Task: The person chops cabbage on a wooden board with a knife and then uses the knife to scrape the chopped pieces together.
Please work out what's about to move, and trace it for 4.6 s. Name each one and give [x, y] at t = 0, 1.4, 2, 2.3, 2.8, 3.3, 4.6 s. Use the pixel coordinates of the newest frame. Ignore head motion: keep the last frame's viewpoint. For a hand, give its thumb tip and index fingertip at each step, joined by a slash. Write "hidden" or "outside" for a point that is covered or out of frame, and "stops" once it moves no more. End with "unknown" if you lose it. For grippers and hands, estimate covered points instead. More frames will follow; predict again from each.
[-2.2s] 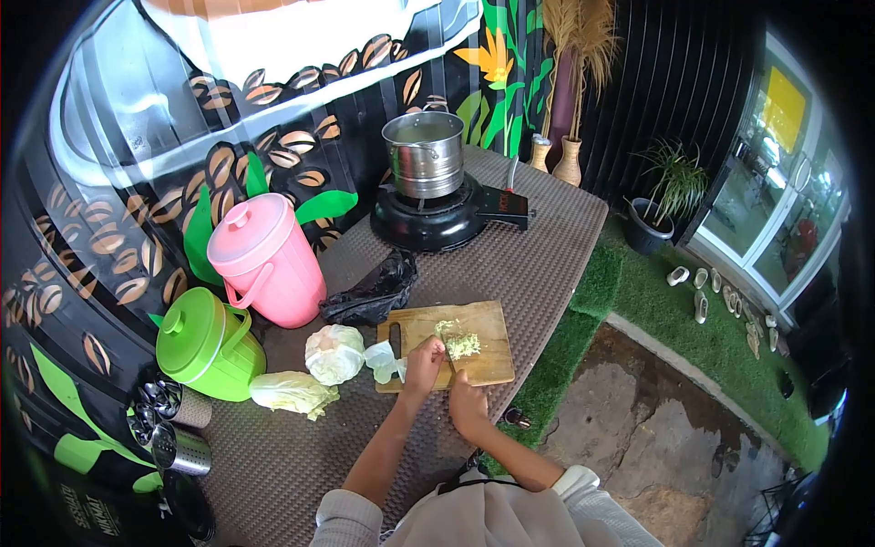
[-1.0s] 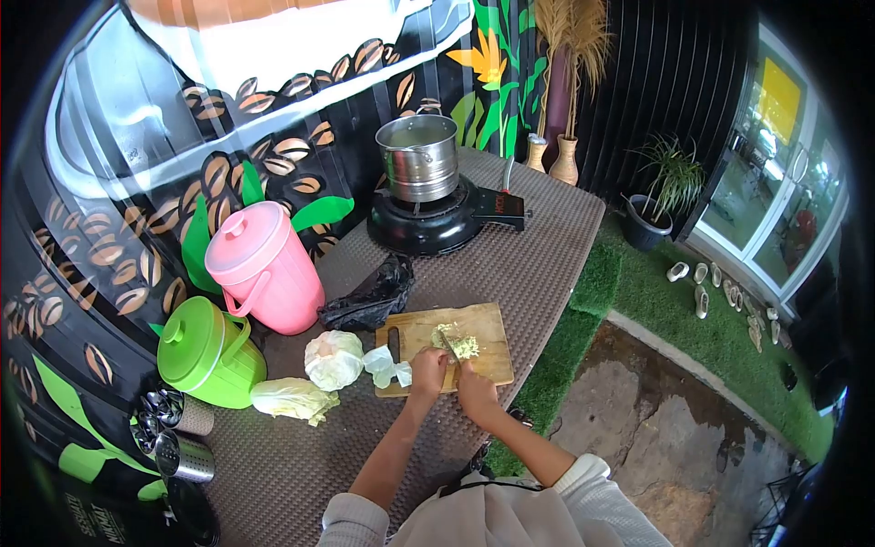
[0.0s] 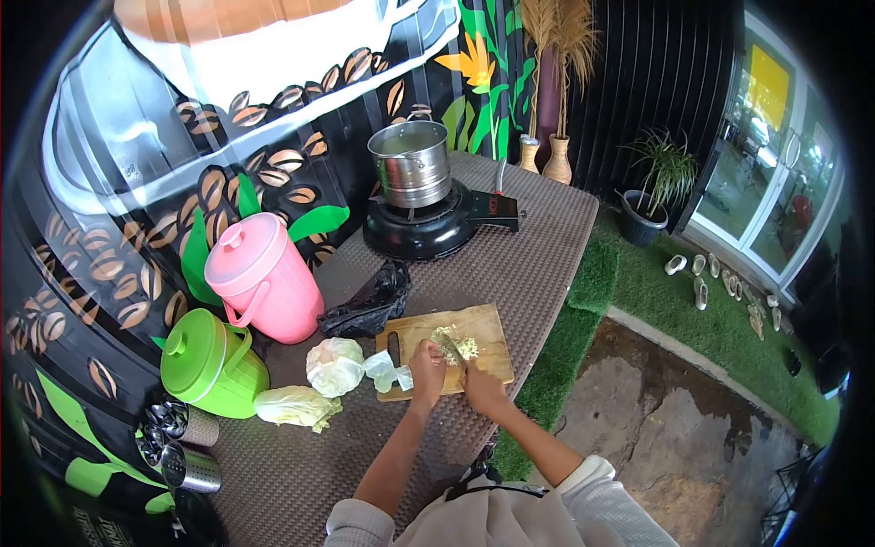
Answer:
black-handled kitchen knife: [457, 356] [456, 351] [463, 359] [471, 362] [478, 360] [484, 362] [478, 366]
left hand: [443, 357]/[436, 348] [449, 360]/[449, 355] [451, 362]/[450, 355] [452, 362]/[450, 354] [482, 393]/[483, 365] [487, 381]/[484, 350] [458, 352]/[460, 339]
right hand: [467, 378]/[475, 371] [463, 373]/[471, 368] [470, 378]/[480, 373] [474, 376]/[478, 386] [485, 373]/[485, 384] [493, 375]/[493, 385] [486, 383]/[492, 381]

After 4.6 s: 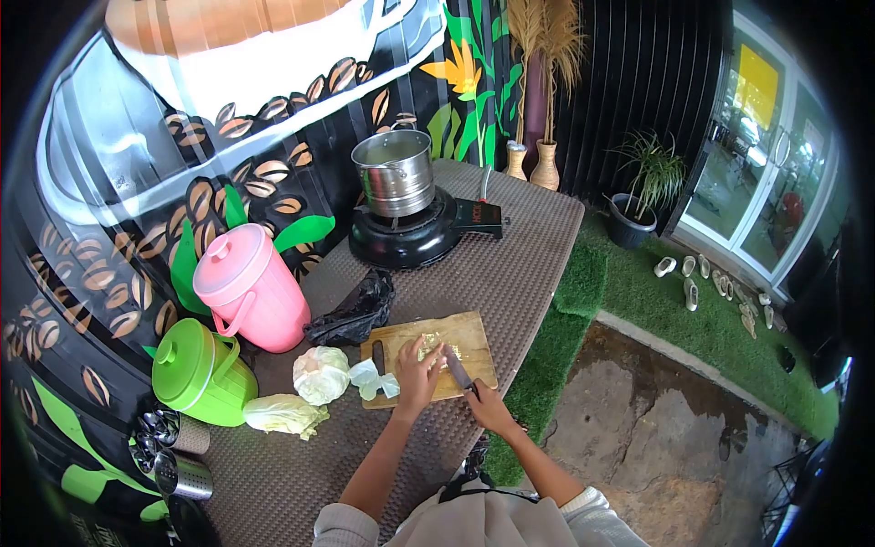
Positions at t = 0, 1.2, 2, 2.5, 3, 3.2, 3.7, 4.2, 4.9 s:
left hand: [440, 359]/[442, 347] [460, 390]/[466, 370] [434, 358]/[433, 355] [432, 356]/[431, 352] [399, 344]/[424, 345] [391, 343]/[422, 344] [392, 343]/[424, 352] [395, 345]/[423, 351] [402, 340]/[422, 348]

